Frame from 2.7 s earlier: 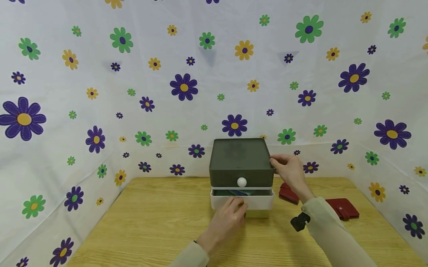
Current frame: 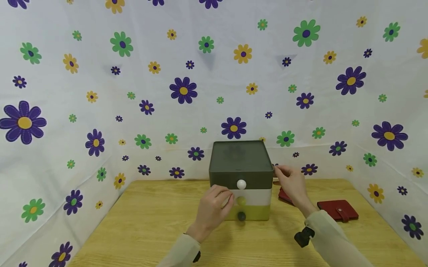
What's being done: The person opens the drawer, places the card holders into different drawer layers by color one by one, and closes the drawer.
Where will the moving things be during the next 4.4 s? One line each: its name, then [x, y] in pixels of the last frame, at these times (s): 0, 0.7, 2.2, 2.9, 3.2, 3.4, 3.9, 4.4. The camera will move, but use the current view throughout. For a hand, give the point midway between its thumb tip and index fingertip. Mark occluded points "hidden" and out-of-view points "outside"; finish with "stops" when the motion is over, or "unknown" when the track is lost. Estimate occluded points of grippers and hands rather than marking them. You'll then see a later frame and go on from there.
yellow-green drawer: [241, 213] [241, 213] [242, 212] [241, 212] [242, 214] [242, 215] [243, 219] [242, 224]
left hand: [226, 191] [209, 169] stops
right hand: [262, 165] [262, 187] [234, 213] [234, 214] [233, 215] [233, 217] [234, 223] [234, 234]

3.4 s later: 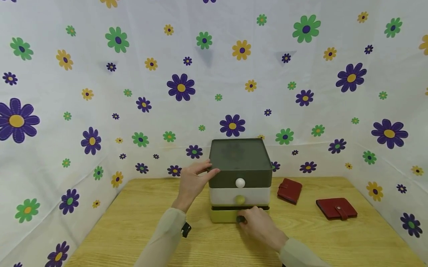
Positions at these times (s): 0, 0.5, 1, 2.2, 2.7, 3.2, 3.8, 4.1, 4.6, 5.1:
yellow-green drawer: [240, 214] [241, 219] [241, 223] [241, 228] stops
right hand: [232, 216] [232, 222] [233, 233] [232, 245] [233, 245] [234, 237] [249, 211] [258, 205] [268, 203] [270, 199]

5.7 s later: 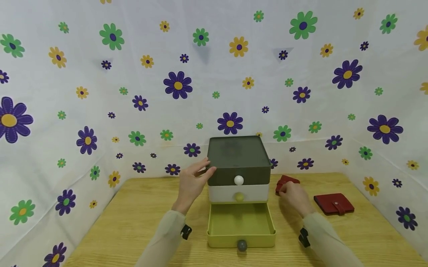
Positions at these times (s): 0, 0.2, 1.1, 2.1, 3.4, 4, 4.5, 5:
red card holder: [286, 184] [286, 184] [286, 184] [287, 188] [286, 191] [284, 203] [279, 209] [261, 215]
right hand: [270, 191] [269, 190] [267, 190] [279, 193] [282, 196] [284, 205] [278, 209] [260, 212]

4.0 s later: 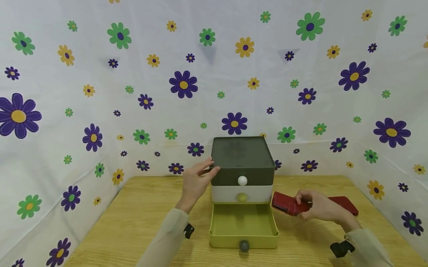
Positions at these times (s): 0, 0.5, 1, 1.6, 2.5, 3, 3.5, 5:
red card holder: [288, 204] [283, 210] [265, 215] [243, 219] [232, 220] [227, 219] [229, 222] [229, 222]
right hand: [288, 206] [281, 210] [263, 213] [241, 218] [225, 219] [220, 217] [227, 208] [267, 192]

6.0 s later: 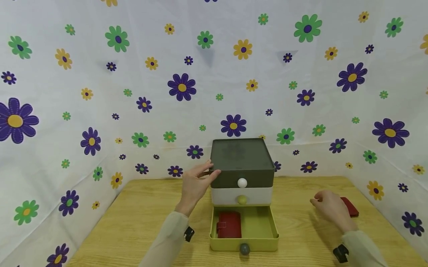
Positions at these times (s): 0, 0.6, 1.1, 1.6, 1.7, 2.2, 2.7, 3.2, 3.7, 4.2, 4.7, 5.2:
red card holder: [348, 207] [338, 207] [336, 204] [334, 202] [332, 201] [329, 200] [328, 200] [324, 201] [317, 199] [307, 194] [301, 198] [295, 203]

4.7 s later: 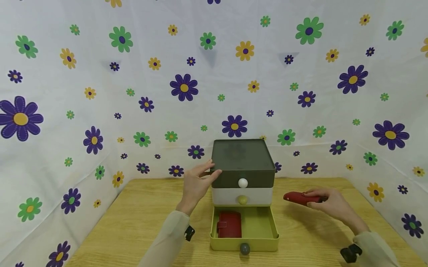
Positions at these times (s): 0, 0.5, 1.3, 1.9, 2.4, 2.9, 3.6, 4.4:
red card holder: [302, 198] [295, 203] [276, 213] [266, 216] [254, 221] [245, 223] [249, 223] [250, 224]
right hand: [292, 194] [288, 197] [270, 208] [261, 211] [248, 217] [240, 220] [245, 218] [246, 217]

